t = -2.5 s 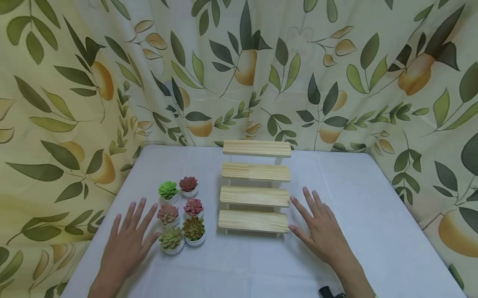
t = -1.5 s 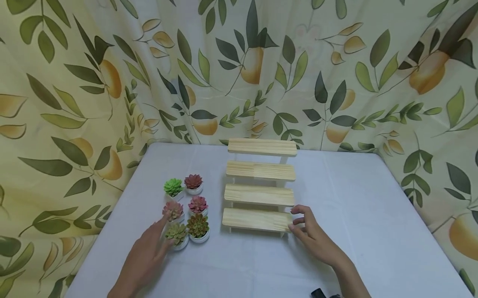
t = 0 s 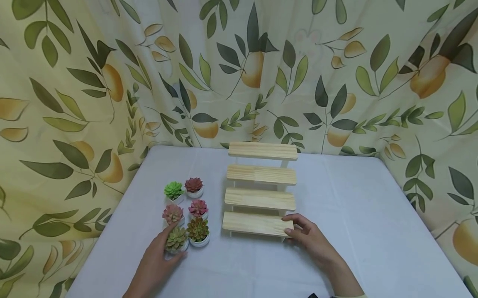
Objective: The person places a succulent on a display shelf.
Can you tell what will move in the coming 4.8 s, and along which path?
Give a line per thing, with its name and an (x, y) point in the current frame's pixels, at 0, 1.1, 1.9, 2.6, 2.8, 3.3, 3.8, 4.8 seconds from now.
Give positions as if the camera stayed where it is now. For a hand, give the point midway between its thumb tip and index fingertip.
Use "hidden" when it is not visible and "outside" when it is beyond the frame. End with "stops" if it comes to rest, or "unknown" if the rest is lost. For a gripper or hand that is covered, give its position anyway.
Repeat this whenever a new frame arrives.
pale green succulent in round white pot: (177, 241) (174, 214) (194, 195) (210, 177) (215, 173) (222, 159) (231, 148) (242, 140)
left hand: (191, 235) (189, 210) (208, 193) (224, 176) (229, 173) (236, 159) (243, 146) (254, 139)

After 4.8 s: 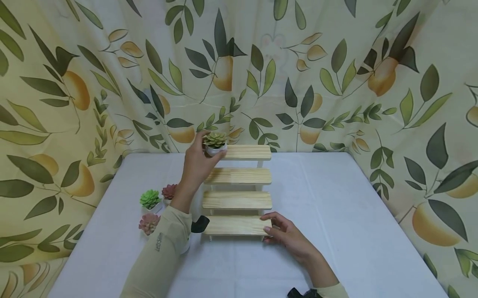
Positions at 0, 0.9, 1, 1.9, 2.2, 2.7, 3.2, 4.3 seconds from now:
left hand: (227, 141) (227, 141) (227, 141) (226, 140) (222, 140) (215, 147) (205, 157) (192, 181)

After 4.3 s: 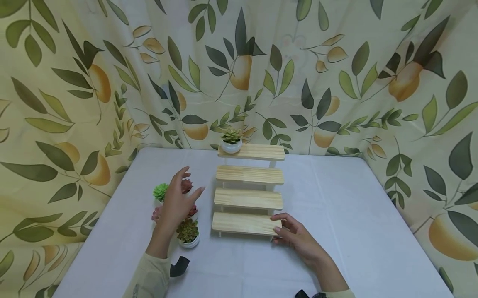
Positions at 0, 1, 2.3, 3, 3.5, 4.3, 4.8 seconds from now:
left hand: (205, 177) (187, 192) (171, 203) unknown

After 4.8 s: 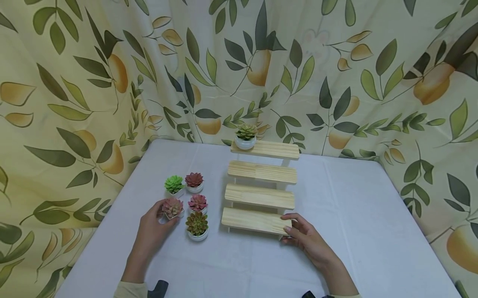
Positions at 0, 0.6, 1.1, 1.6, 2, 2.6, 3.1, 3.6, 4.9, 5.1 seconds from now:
pale pink succulent in square white pot: (173, 209) (168, 207) (171, 202) (178, 197) (190, 189) (210, 181) (225, 173) (237, 168) (266, 154) (269, 153)
left hand: (182, 209) (179, 206) (180, 204) (188, 198) (201, 190) (222, 183) (235, 174) (246, 169) (276, 157) (280, 156)

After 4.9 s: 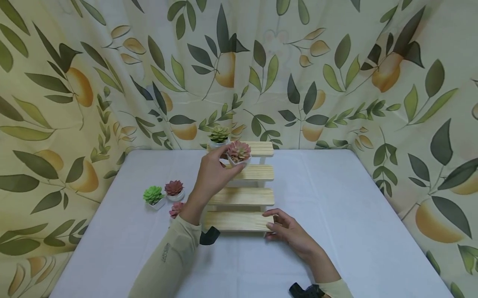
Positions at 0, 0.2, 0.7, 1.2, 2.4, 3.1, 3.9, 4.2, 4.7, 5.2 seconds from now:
pale pink succulent in square white pot: (238, 154) (242, 152) (249, 147) (253, 141) (257, 137) stops
left hand: (249, 155) (252, 154) (260, 148) (266, 143) (268, 138) (267, 139) (259, 143) (254, 150) (244, 161) (229, 172)

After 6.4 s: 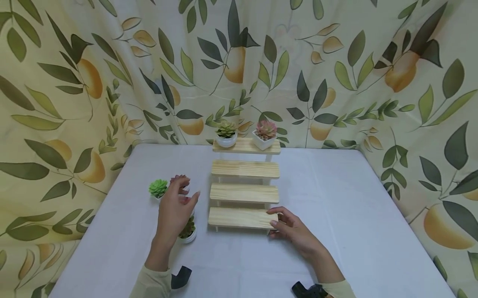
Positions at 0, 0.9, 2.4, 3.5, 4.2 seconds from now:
left hand: (203, 187) (190, 201) (194, 220) (197, 227) (197, 227)

